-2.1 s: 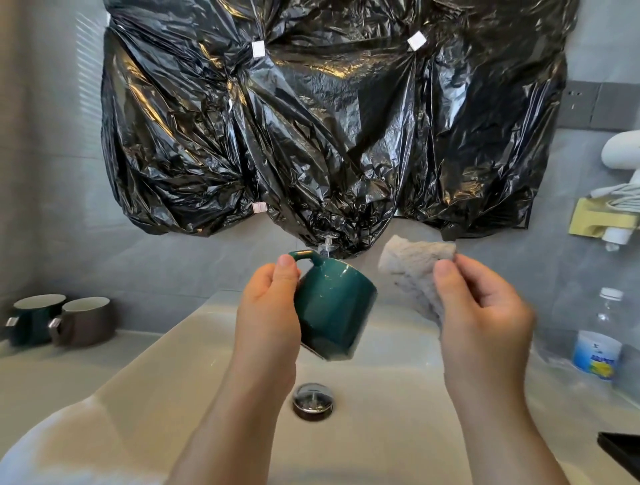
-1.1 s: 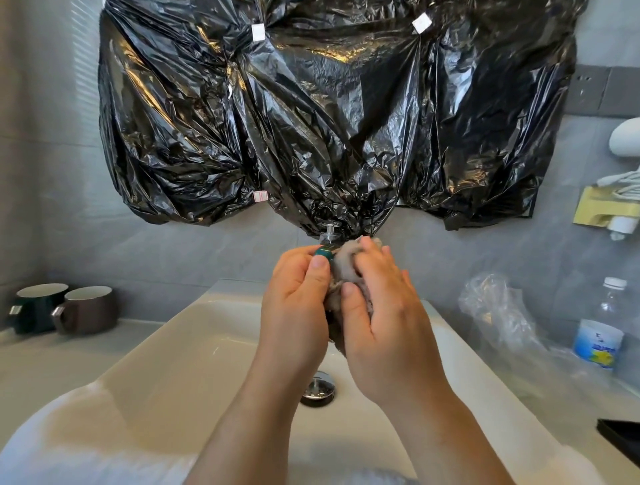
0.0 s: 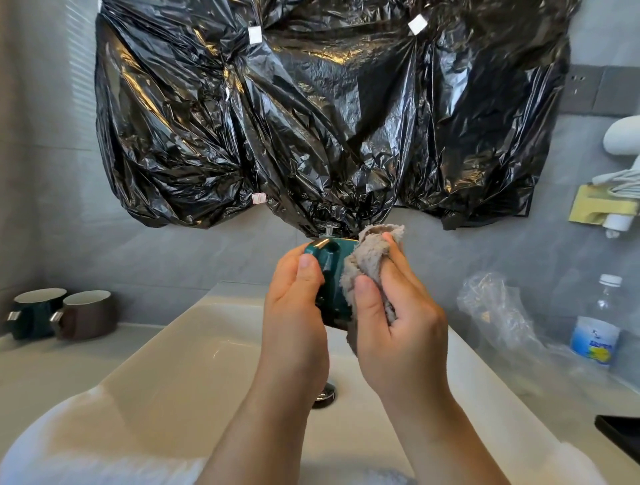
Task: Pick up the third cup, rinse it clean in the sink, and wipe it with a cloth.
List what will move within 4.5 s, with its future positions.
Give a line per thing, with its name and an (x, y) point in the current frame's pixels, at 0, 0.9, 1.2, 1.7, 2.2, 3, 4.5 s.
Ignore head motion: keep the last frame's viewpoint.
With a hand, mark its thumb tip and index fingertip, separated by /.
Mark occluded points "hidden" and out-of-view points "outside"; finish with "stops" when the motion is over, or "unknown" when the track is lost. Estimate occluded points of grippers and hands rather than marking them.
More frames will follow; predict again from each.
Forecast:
teal ceramic mug: (335, 282) (335, 283) (332, 278) (334, 281) (336, 280) (351, 276) (320, 279)
gray cleaning cloth: (366, 270) (370, 268) (377, 293) (375, 271) (387, 290) (394, 287) (368, 275)
left hand: (309, 256)/(340, 256) (278, 250)/(310, 259) (268, 255)/(304, 273) (269, 253)/(304, 255) (280, 251)/(295, 265) (334, 257)/(353, 252) (324, 260)/(330, 249)
right hand: (371, 275)/(370, 241) (361, 276)/(349, 243) (384, 269)/(377, 233) (376, 272)/(365, 240) (391, 267)/(382, 231) (397, 265)/(381, 240) (373, 276)/(355, 269)

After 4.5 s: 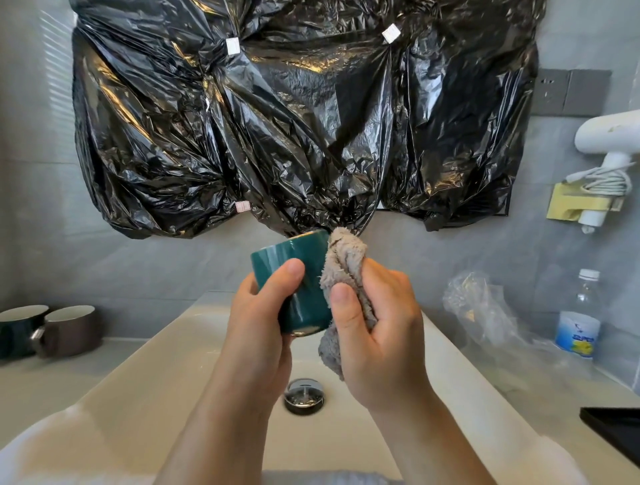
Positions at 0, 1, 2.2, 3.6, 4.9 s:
teal ceramic mug: (298, 285) (323, 298) (314, 298) (326, 307) (328, 310)
gray cleaning cloth: (342, 280) (388, 298) (371, 300) (386, 292) (392, 357)
left hand: (298, 267)/(309, 255) (325, 285)/(339, 262) (306, 272)/(326, 274) (327, 286)/(331, 278) (336, 304)/(317, 267)
right hand: (346, 280)/(330, 274) (388, 259)/(369, 240) (363, 293)/(348, 244) (372, 289)/(359, 245) (371, 270)/(370, 284)

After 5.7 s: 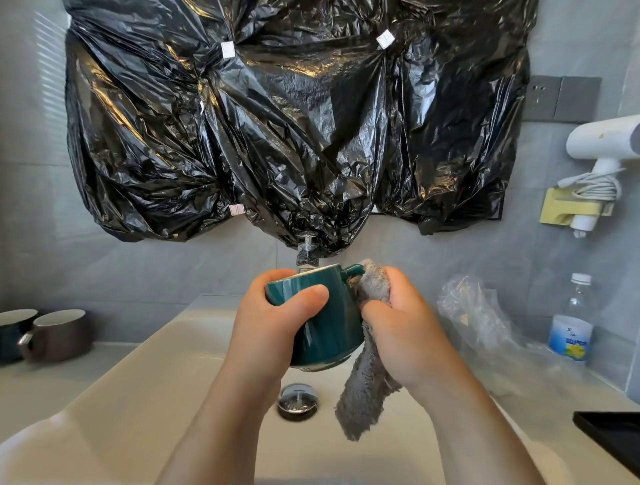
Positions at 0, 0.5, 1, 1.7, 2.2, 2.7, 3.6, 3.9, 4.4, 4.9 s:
teal ceramic mug: (318, 318) (329, 315) (300, 292) (302, 277) (308, 279) (322, 289) (271, 273) (269, 276) (279, 277) (306, 283)
gray cleaning cloth: (370, 355) (382, 352) (344, 343) (341, 350) (348, 355) (366, 355) (327, 354) (330, 360) (331, 354) (350, 355)
left hand: (323, 299)/(311, 276) (329, 304)/(338, 287) (278, 265)/(315, 260) (272, 250)/(328, 259) (279, 253)/(323, 257) (318, 274)/(335, 260) (249, 260)/(273, 248) (255, 258)/(275, 253) (269, 264)/(285, 253) (295, 274)/(305, 257)
right hand: (364, 298)/(350, 291) (401, 254)/(376, 260) (375, 259)/(331, 238) (329, 298)/(337, 238) (323, 296)/(344, 239) (370, 259)/(354, 235) (317, 296)/(313, 244) (322, 296)/(317, 246) (328, 286)/(332, 241) (357, 278)/(356, 231)

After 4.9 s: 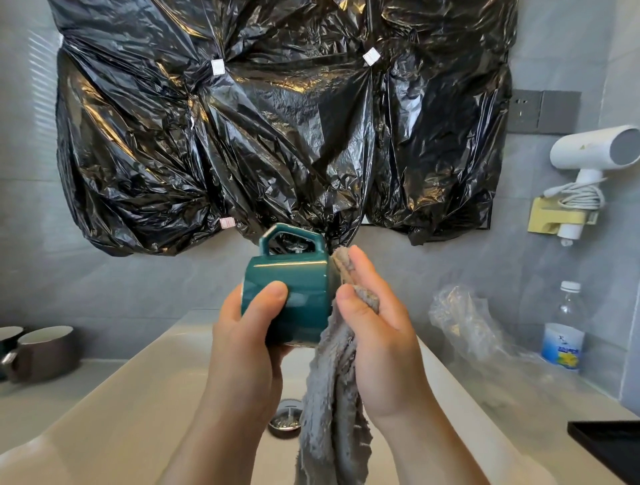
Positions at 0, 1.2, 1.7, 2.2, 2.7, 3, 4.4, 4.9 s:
teal ceramic mug: (291, 298) (279, 295) (294, 304) (301, 306) (324, 326) (316, 327) (311, 318) (319, 318)
gray cleaning cloth: (334, 372) (318, 366) (318, 364) (322, 378) (376, 401) (339, 381) (346, 381) (357, 380)
left hand: (278, 290)/(291, 272) (277, 293)/(283, 273) (297, 299)/(303, 287) (303, 303)/(310, 288) (313, 305)/(335, 293) (317, 307)/(338, 308) (304, 298)/(324, 295) (312, 298)/(330, 286)
right hand: (340, 293)/(340, 246) (317, 290)/(317, 250) (341, 283)/(321, 257) (344, 282)/(323, 268) (394, 265)/(362, 283) (378, 273)/(356, 290) (377, 276)/(359, 274) (373, 271)/(358, 263)

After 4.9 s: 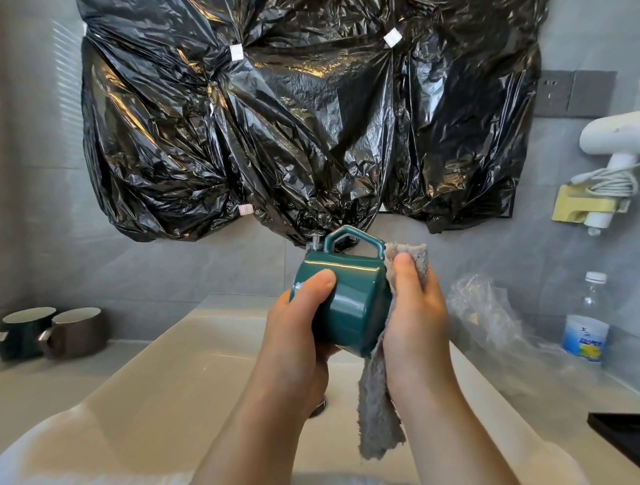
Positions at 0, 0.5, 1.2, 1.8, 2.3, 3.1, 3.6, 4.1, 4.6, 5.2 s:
teal ceramic mug: (342, 300) (309, 290) (326, 295) (336, 293) (341, 303) (325, 295) (338, 292) (329, 296) (330, 300) (339, 298)
gray cleaning cloth: (380, 360) (367, 348) (377, 359) (374, 359) (376, 360) (372, 363) (378, 358) (378, 350) (374, 351) (381, 368)
left hand: (336, 280)/(352, 269) (287, 265)/(320, 261) (305, 271)/(335, 266) (338, 283)/(351, 268) (342, 279)/(360, 275) (320, 273)/(340, 268) (331, 276)/(345, 263) (311, 268)/(344, 261) (314, 268)/(351, 266) (355, 296)/(341, 273)
right hand: (396, 254)/(381, 246) (327, 311)/(342, 248) (355, 266)/(353, 258) (410, 255)/(357, 263) (413, 257)/(373, 266) (389, 257)/(365, 268) (387, 243)/(357, 265) (363, 279)/(366, 254) (356, 287)/(360, 260) (389, 260)/(385, 277)

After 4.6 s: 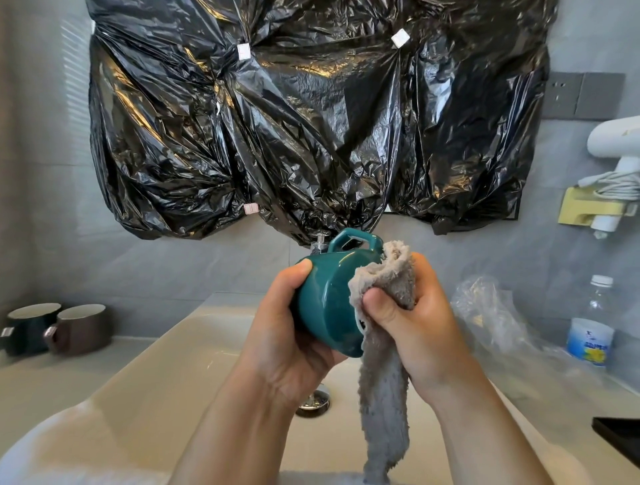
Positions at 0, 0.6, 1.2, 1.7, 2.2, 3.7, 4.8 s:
teal ceramic mug: (338, 300) (347, 298) (333, 304) (351, 313) (334, 297) (309, 304) (182, 270)
gray cleaning cloth: (383, 352) (387, 369) (393, 372) (402, 381) (371, 353) (373, 362) (263, 286)
left hand: (322, 268)/(358, 266) (364, 296)/(348, 273) (342, 292)/(336, 280) (371, 325)/(360, 280) (322, 279)/(357, 281) (288, 290)/(301, 289) (165, 263)/(181, 267)
right hand: (366, 287)/(368, 260) (396, 261)/(392, 278) (377, 289)/(371, 285) (408, 249)/(396, 296) (376, 262)/(348, 256) (371, 318)/(365, 324) (274, 288)/(286, 288)

